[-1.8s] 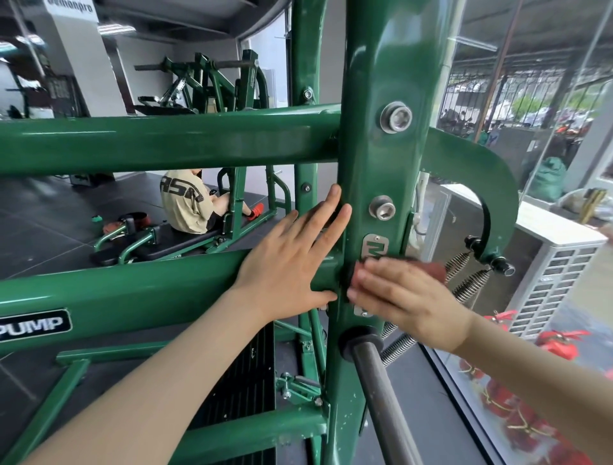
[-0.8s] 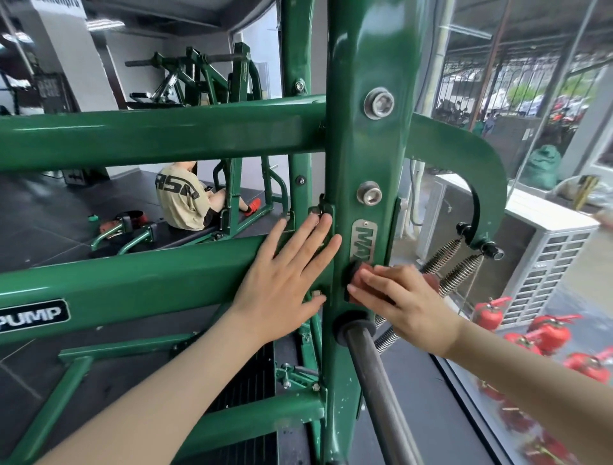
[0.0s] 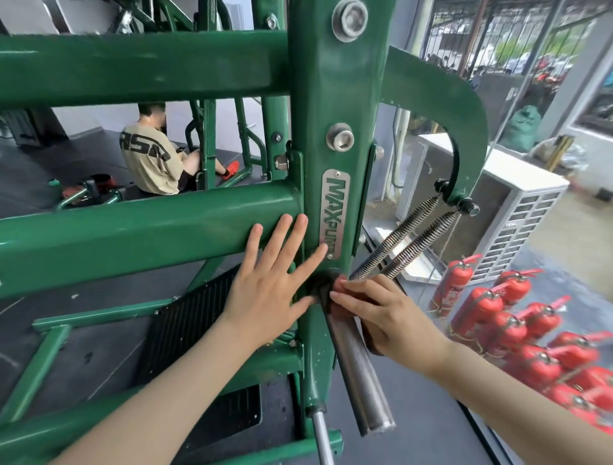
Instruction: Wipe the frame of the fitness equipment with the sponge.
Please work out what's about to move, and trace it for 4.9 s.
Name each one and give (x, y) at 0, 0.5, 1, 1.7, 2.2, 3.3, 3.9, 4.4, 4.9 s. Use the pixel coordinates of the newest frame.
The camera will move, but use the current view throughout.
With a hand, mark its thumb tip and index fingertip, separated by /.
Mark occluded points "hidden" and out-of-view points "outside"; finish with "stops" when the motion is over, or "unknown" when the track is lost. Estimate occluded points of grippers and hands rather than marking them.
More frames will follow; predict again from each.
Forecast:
reddish-brown sponge with black layer: (347, 295) (333, 342) (333, 327) (338, 375) (328, 342) outside outside outside outside
left hand: (308, 292)/(319, 237) (304, 288)/(319, 236) (309, 296)/(320, 238) (310, 303)/(321, 241) (301, 305)/(319, 241) outside outside outside outside
right hand: (367, 304)/(334, 291) (353, 361)/(322, 355) (354, 331)/(320, 331) (358, 390)/(324, 387) (353, 352)/(313, 342) (18, 328)/outside outside outside outside

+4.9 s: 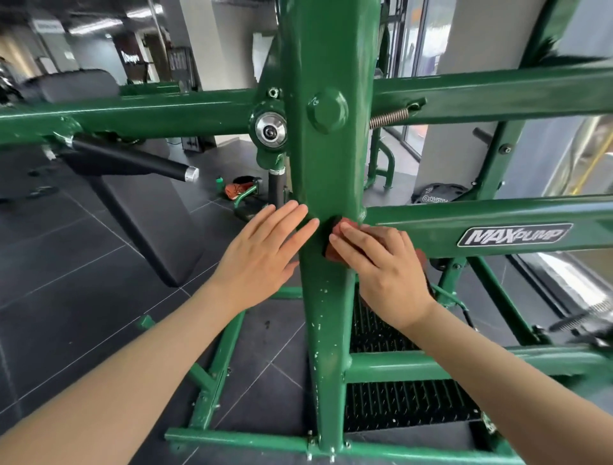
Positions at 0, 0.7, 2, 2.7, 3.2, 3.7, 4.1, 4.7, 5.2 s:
reddish-brown sponge with black layer: (345, 242) (326, 257) (326, 292) (321, 310) (331, 314) (317, 339) (324, 343) (326, 353) (317, 365)
left hand: (293, 253)/(307, 211) (287, 253)/(308, 213) (305, 278)/(320, 244) (300, 285)/(336, 275) (305, 303)/(341, 282) (305, 314)/(338, 293) (307, 326)/(335, 303) (307, 330)/(327, 316) (307, 332)/(327, 318)
right hand: (368, 249)/(338, 234) (340, 264)/(311, 248) (347, 290)/(318, 284) (336, 311)/(312, 305) (349, 309)/(325, 310) (323, 344)/(307, 341) (337, 345)/(320, 336) (339, 357)/(322, 344) (327, 369)/(312, 362)

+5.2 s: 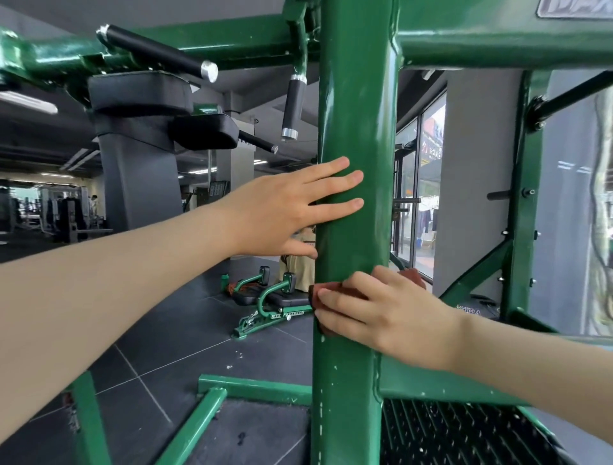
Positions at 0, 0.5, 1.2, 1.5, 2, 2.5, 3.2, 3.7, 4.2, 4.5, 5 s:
reddish-brown sponge with black layer: (332, 301) (342, 319) (325, 365) (341, 373) (455, 367) (448, 385) (505, 389) (576, 389) outside outside (612, 398)
left hand: (318, 247)/(353, 190) (316, 285)/(357, 232) (315, 298)/(357, 244) (317, 300)/(357, 248) (406, 420)/(398, 319) (413, 398)/(398, 318) (434, 402)/(397, 322) (560, 410)/(553, 320) (552, 406)/(544, 324) (550, 402)/(543, 323) (550, 408)/(542, 326)
right hand: (351, 306)/(322, 298) (362, 340)/(331, 319) (341, 384)/(310, 358) (366, 394)/(330, 364) (479, 362)/(466, 325) (457, 400)/(455, 363) (507, 400)/(509, 368) (586, 399)/(583, 365) outside outside outside/(605, 360)

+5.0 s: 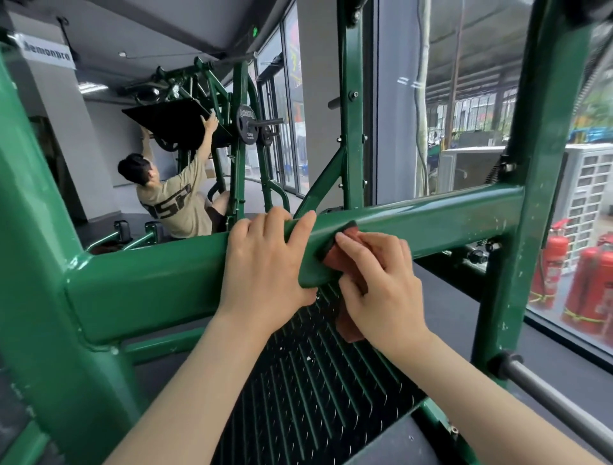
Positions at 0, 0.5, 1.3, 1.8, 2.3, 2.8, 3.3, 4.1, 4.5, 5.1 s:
reddish-brown sponge with black layer: (345, 266) (352, 248) (378, 252) (415, 249) (439, 229) (440, 223) (455, 226) (492, 199) (490, 207) (557, 128)
left hand: (310, 290)/(297, 214) (311, 294)/(296, 218) (348, 281)/(312, 212) (403, 258)/(385, 196) (406, 261)/(384, 199) (405, 264)/(390, 191) (430, 257)/(428, 187) (428, 250)/(422, 189) (439, 251)/(421, 192) (531, 217)/(541, 154)
right hand: (351, 267)/(341, 233) (359, 260)/(356, 226) (381, 241)/(384, 203) (423, 255)/(408, 227) (434, 238)/(451, 205) (462, 235)/(446, 205) (476, 238)/(460, 211) (509, 223)/(498, 185) (505, 232)/(496, 193) (565, 144)/(567, 111)

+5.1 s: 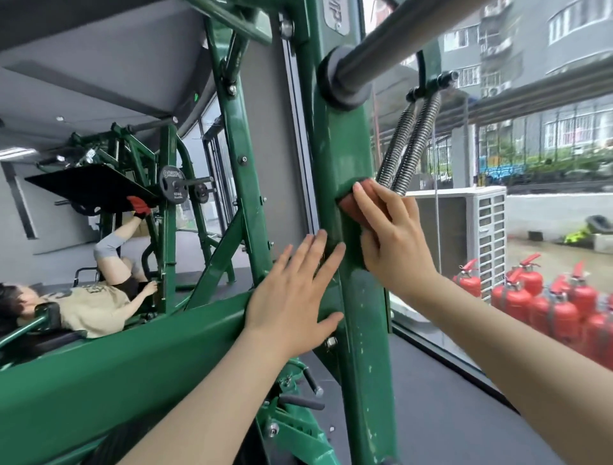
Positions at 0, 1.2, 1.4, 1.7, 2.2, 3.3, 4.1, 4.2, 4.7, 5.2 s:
reddish-brown sponge with black layer: (359, 204) (367, 241) (368, 204) (373, 223) (366, 256) (363, 279) (369, 307) (372, 295) (375, 343) (371, 367)
left hand: (348, 307)/(339, 236) (351, 326)/(343, 243) (351, 330)/(343, 244) (351, 330)/(344, 245) (350, 323)/(336, 240) (350, 321)/(337, 240) (347, 323)/(342, 244) (347, 323)/(342, 244) (344, 328)/(352, 254) (344, 333)/(362, 270)
right hand: (372, 221)/(362, 187) (381, 245)/(360, 230) (387, 207)/(360, 193) (396, 226)/(363, 215) (385, 265)/(354, 254) (380, 282)/(353, 275) (387, 310)/(360, 301) (385, 299)/(363, 287) (383, 344)/(359, 336) (377, 369)/(357, 361)

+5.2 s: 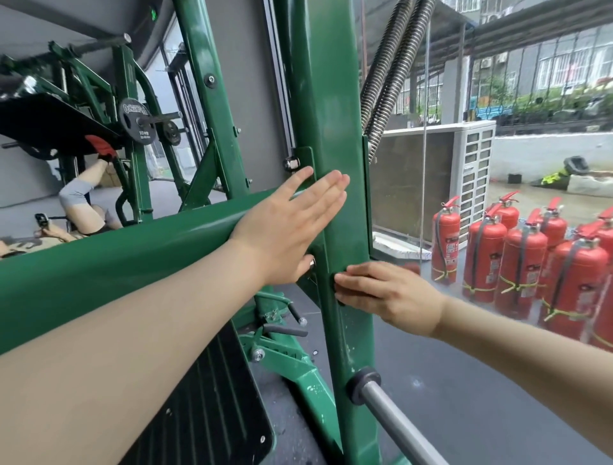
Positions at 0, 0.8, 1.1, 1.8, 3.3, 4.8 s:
reddish-brown sponge with black layer: (351, 286) (360, 319) (350, 291) (361, 340) (380, 388) (408, 431)
left hand: (322, 253)/(343, 184) (311, 261)/(361, 227) (314, 260)/(362, 228) (316, 268)/(362, 228) (349, 321)/(366, 275) (373, 444)/(371, 373)
right hand: (356, 287)/(336, 282) (373, 323)/(348, 315) (363, 296)/(340, 287) (367, 339)/(350, 335) (391, 400)/(369, 390) (410, 435)/(394, 424)

